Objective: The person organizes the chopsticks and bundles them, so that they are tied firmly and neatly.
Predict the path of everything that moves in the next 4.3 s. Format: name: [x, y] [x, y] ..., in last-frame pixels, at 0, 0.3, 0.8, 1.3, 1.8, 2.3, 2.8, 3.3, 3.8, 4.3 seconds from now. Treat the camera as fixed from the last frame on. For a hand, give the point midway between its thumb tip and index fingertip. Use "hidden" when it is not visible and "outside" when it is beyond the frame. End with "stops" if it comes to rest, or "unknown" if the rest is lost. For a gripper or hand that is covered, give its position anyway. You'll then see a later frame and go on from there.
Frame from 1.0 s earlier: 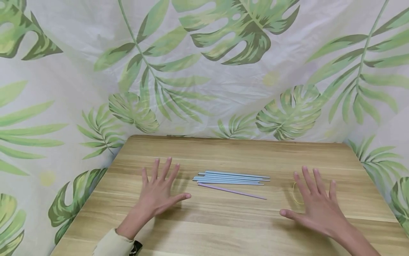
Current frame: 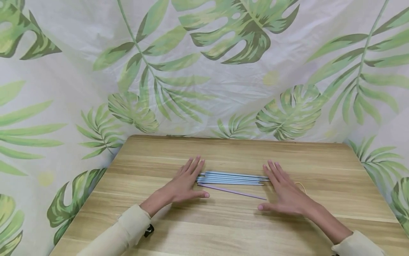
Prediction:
bundle of blue and purple chopsticks: [232, 180] [233, 180] [234, 180] [235, 181] [235, 182] [236, 184] [236, 186] stops
left hand: [199, 175] [201, 174] [209, 177] [213, 178] [213, 177] [213, 182] [212, 185] stops
right hand: [253, 185] [248, 183] [242, 183] [241, 183] [242, 182] [243, 183] [242, 185] [242, 187] [242, 188] [242, 191]

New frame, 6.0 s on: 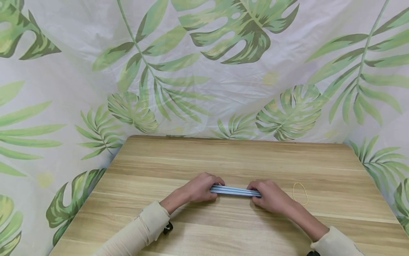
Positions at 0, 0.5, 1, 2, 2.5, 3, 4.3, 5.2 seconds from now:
bundle of blue and purple chopsticks: [235, 191] [236, 190] [236, 185] [237, 183] [237, 184] [238, 184] [239, 178] [241, 174]
left hand: [213, 189] [212, 187] [211, 182] [212, 180] [214, 181] [215, 184] [219, 179] [219, 177]
right hand: [242, 193] [242, 194] [242, 189] [241, 186] [239, 187] [241, 188] [241, 182] [244, 177]

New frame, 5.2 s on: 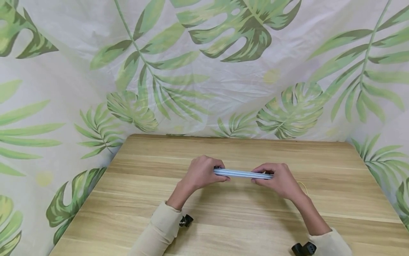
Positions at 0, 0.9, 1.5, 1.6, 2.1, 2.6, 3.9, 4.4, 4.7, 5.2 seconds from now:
right hand: [244, 176] [243, 177] [253, 165] [253, 165] [251, 165] [251, 165] [249, 167] [252, 168] [266, 170] [286, 175]

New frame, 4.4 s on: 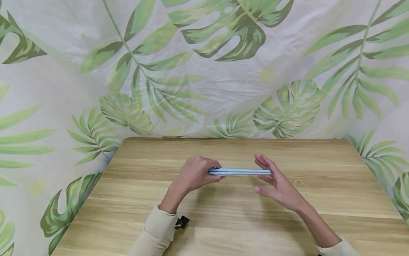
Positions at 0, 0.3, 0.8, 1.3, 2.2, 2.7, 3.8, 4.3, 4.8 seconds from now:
yellow rubber band: [301, 191] [301, 191] [301, 191] [301, 191] [302, 193] [301, 194] [280, 180] [273, 177] [267, 176]
right hand: [250, 169] [264, 170] [284, 175] [288, 180] [289, 183] [288, 184] [266, 168] [261, 165] [256, 168]

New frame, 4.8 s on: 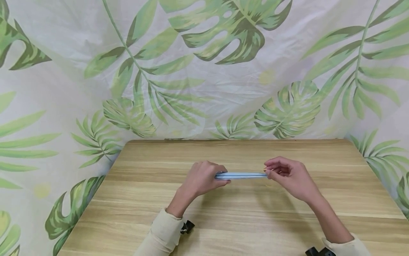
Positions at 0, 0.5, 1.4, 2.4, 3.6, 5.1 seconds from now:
yellow rubber band: [268, 177] [264, 178] [264, 184] [257, 183] [269, 178] [266, 184]
right hand: [257, 169] [257, 175] [254, 184] [244, 183] [258, 172] [256, 177]

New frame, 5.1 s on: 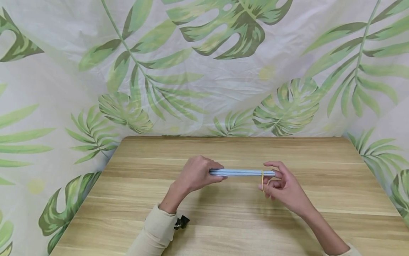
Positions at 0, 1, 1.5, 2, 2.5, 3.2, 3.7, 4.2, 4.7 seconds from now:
bundle of blue and purple chopsticks: [241, 173] [236, 163] [235, 162] [235, 161] [237, 162] [239, 169] [241, 174] [241, 179] [240, 171]
yellow rubber band: [264, 182] [258, 176] [255, 177] [257, 177] [257, 177] [268, 177] [266, 180] [263, 189] [262, 174]
right hand: [254, 175] [251, 182] [244, 187] [246, 178] [246, 176] [256, 170] [252, 177] [252, 181] [258, 174]

